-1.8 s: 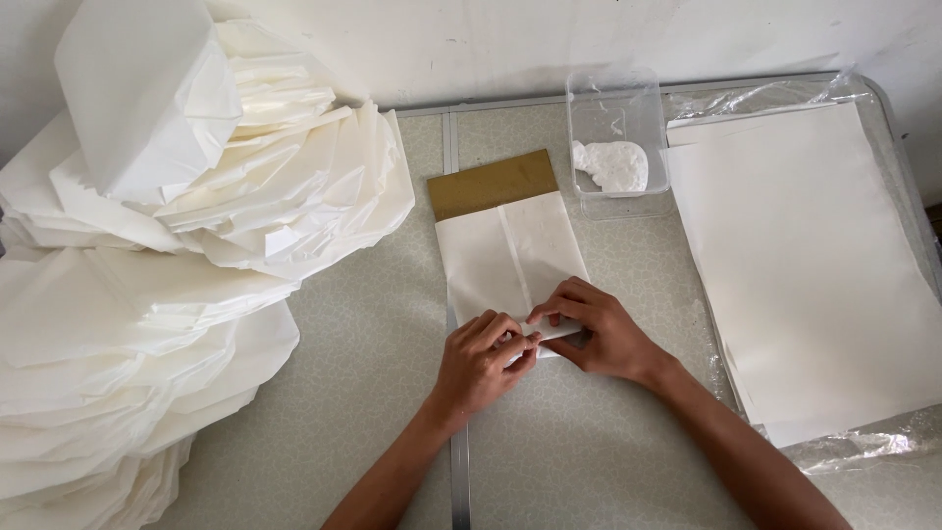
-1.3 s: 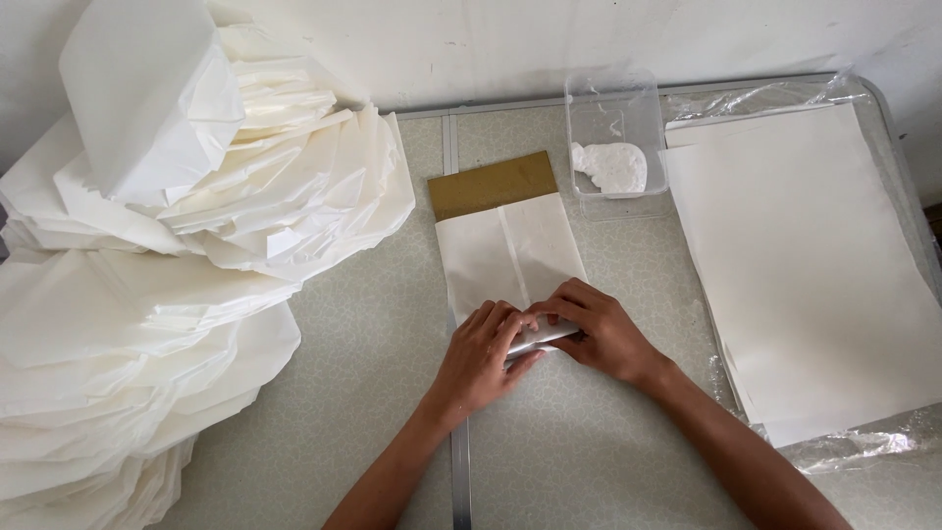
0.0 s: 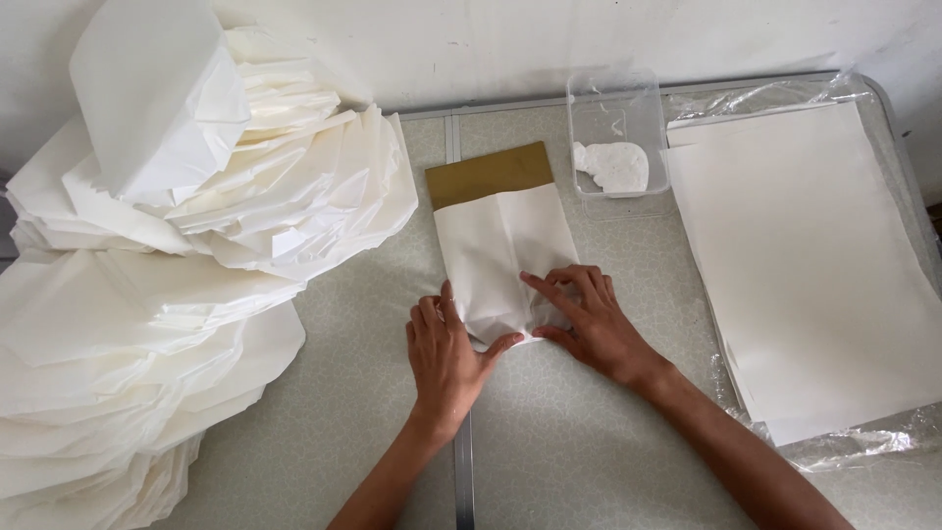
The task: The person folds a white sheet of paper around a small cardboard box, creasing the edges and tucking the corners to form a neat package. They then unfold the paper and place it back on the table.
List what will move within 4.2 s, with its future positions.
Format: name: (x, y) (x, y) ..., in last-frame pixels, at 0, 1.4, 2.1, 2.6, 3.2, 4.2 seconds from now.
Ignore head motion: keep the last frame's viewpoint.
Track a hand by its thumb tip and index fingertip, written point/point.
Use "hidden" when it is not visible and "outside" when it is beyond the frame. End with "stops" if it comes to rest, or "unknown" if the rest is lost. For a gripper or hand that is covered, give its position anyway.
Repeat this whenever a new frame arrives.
gold cardboard template: (490, 178) (577, 124) (447, 252) (400, 248) (404, 268) (401, 274)
folded white paper bag: (508, 261) (549, 241) (528, 311) (504, 270) (519, 270) (522, 276)
left hand: (524, 337)/(448, 290) (503, 335)/(492, 317) (382, 301)/(408, 274) (374, 290)/(373, 277) (377, 309)/(351, 291) (362, 311)/(337, 291)
right hand: (535, 330)/(525, 281) (601, 272)/(584, 258) (585, 273)/(575, 250) (576, 292)/(578, 235) (575, 281)/(573, 260) (574, 286)/(569, 291)

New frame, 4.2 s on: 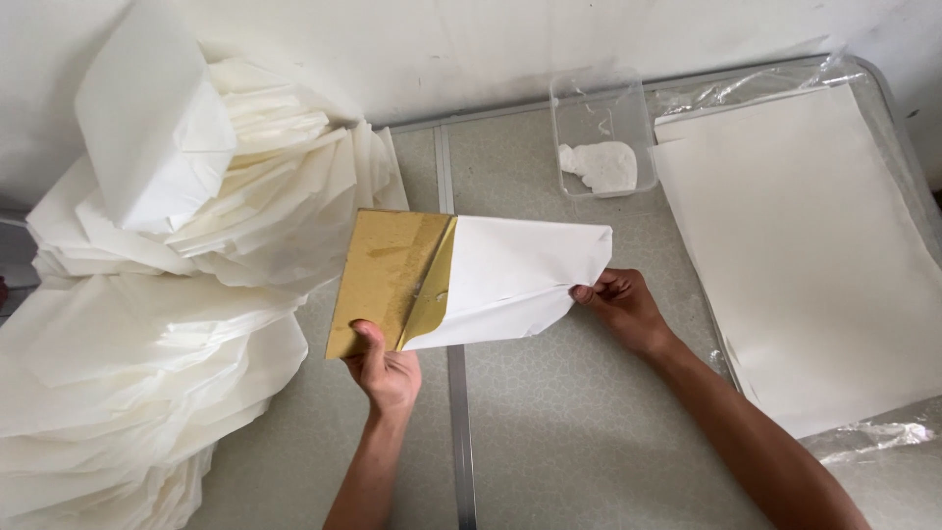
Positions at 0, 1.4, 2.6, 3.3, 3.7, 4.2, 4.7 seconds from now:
gold cardboard template: (397, 283) (539, 340) (546, 313) (542, 336) (543, 335) (542, 334) (497, 323)
folded white paper bag: (515, 280) (602, 181) (140, 115) stops
white paper sheet: (801, 255) (801, 255) (801, 255) (801, 255) (797, 261) (809, 269) (737, 260)
left hand: (360, 320)/(336, 302) (451, 274)/(487, 264) (477, 289)/(498, 276) (486, 305)/(493, 277) (487, 306)/(492, 276) (486, 306)/(491, 275) (416, 283)/(421, 253)
right hand: (566, 288)/(562, 294) (634, 276)/(634, 252) (175, 273)/(26, 186) (679, 197)/(692, 145) (664, 217)/(675, 183) (682, 204)/(700, 179) (596, 251)/(600, 250)

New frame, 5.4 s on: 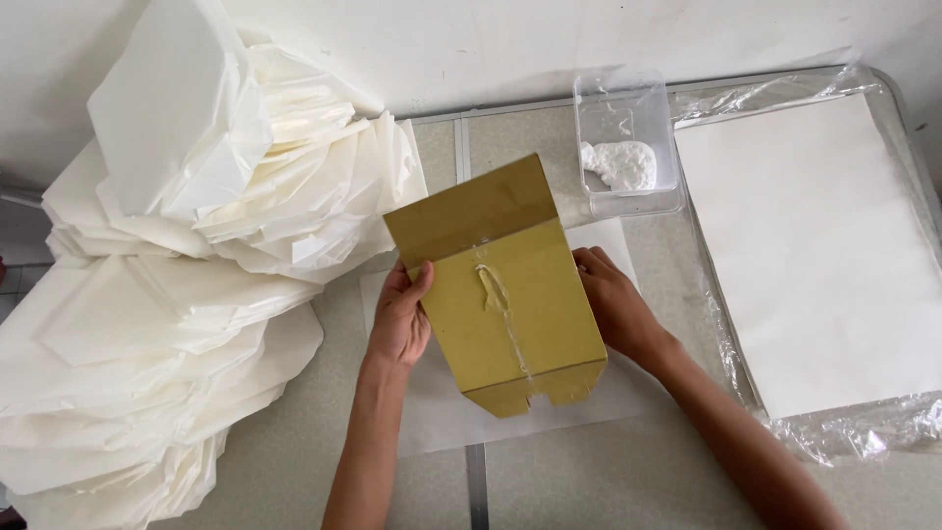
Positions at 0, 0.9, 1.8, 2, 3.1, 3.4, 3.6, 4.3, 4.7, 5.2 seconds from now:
gold cardboard template: (500, 287) (524, 298) (534, 311) (530, 304) (519, 307) stops
white paper sheet: (508, 346) (520, 348) (520, 348) (520, 348) (520, 348) (520, 348) (520, 348) (524, 346) (533, 343) (522, 351)
left hand: (429, 262)/(430, 240) (472, 264)/(447, 230) (469, 292)/(454, 251) (481, 302)/(460, 247) (470, 297)/(448, 252) (478, 304)/(451, 253) (480, 306)/(449, 253) (502, 324)/(469, 261) (515, 338)/(476, 266) (523, 342)/(481, 259)
right hand: (569, 296)/(554, 290) (583, 272)/(583, 267) (594, 286)/(593, 278) (591, 288)/(588, 277) (575, 302)/(583, 277) (577, 297)/(584, 270) (579, 295)/(583, 267) (634, 287)/(651, 269) (645, 280)/(670, 228) (572, 286)/(577, 252)

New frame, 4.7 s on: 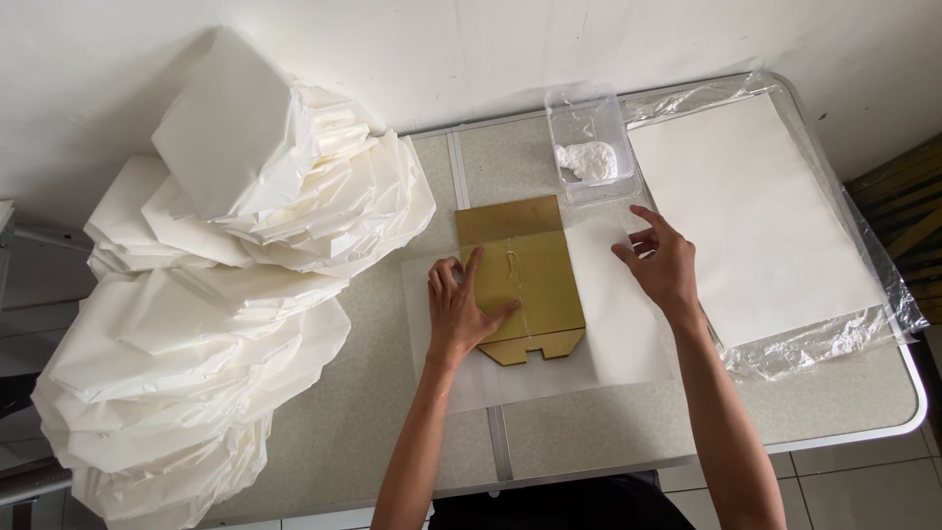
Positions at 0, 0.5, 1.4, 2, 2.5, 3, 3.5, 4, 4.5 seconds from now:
left hand: (518, 310)/(479, 253) (525, 311)/(484, 247) (494, 288)/(461, 252) (501, 288)/(460, 251) (503, 287)/(461, 253) (501, 288)/(469, 271) (504, 290)/(469, 268) (503, 291)/(469, 265) (503, 291)/(472, 256)
right hand: (619, 251)/(634, 207) (561, 261)/(562, 232) (528, 286)/(530, 246) (521, 290)/(525, 248) (521, 312)/(538, 250) (579, 281)/(600, 214) (568, 293)/(562, 233) (537, 288)/(537, 250) (522, 292)/(535, 248)

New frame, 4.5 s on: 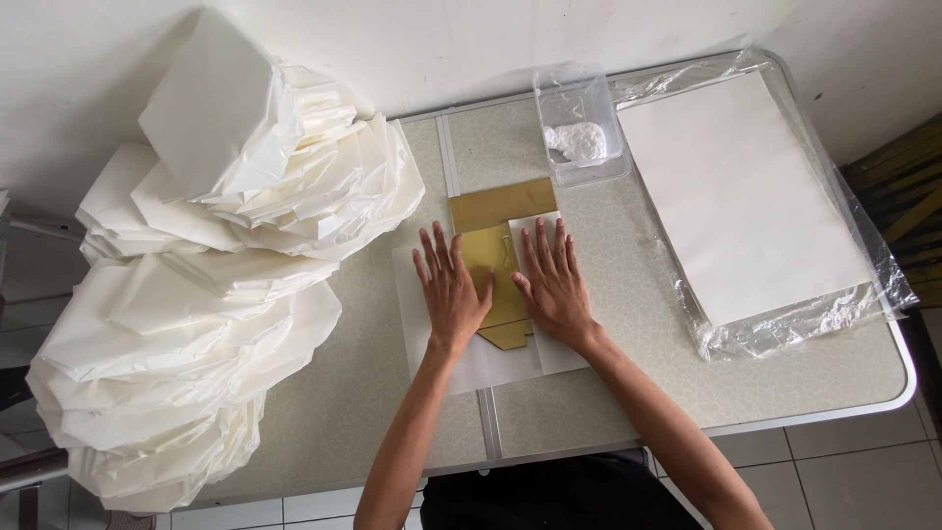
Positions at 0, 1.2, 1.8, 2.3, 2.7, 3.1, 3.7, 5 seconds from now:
left hand: (492, 273)/(460, 238) (527, 248)/(545, 215) (486, 243)/(496, 211) (519, 277)/(504, 235) stops
right hand: (510, 273)/(523, 229) (562, 344)/(588, 251) (536, 283)/(528, 243) (515, 272)/(507, 233) (516, 275)/(508, 229) (569, 175)/(587, 143) (524, 231)/(514, 210) (531, 227)/(500, 209)

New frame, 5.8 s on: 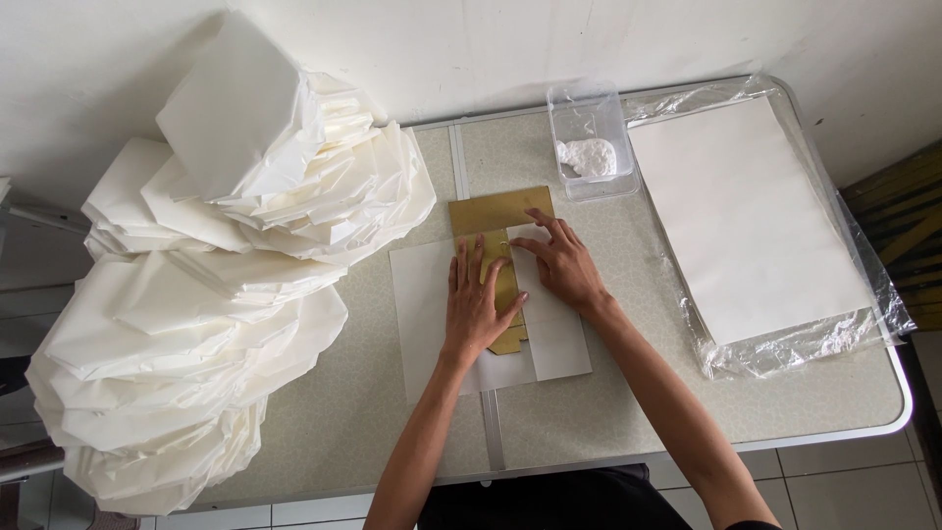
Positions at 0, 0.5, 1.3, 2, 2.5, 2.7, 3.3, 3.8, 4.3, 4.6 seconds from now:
right hand: (541, 244)/(514, 242) (545, 242)/(512, 249) (545, 249)/(506, 231) (545, 257)/(518, 258) (548, 259)/(514, 257) (551, 262)/(516, 258) (566, 245)/(541, 236) (585, 191)/(593, 169) (544, 268)/(529, 250) (549, 271)/(531, 264)

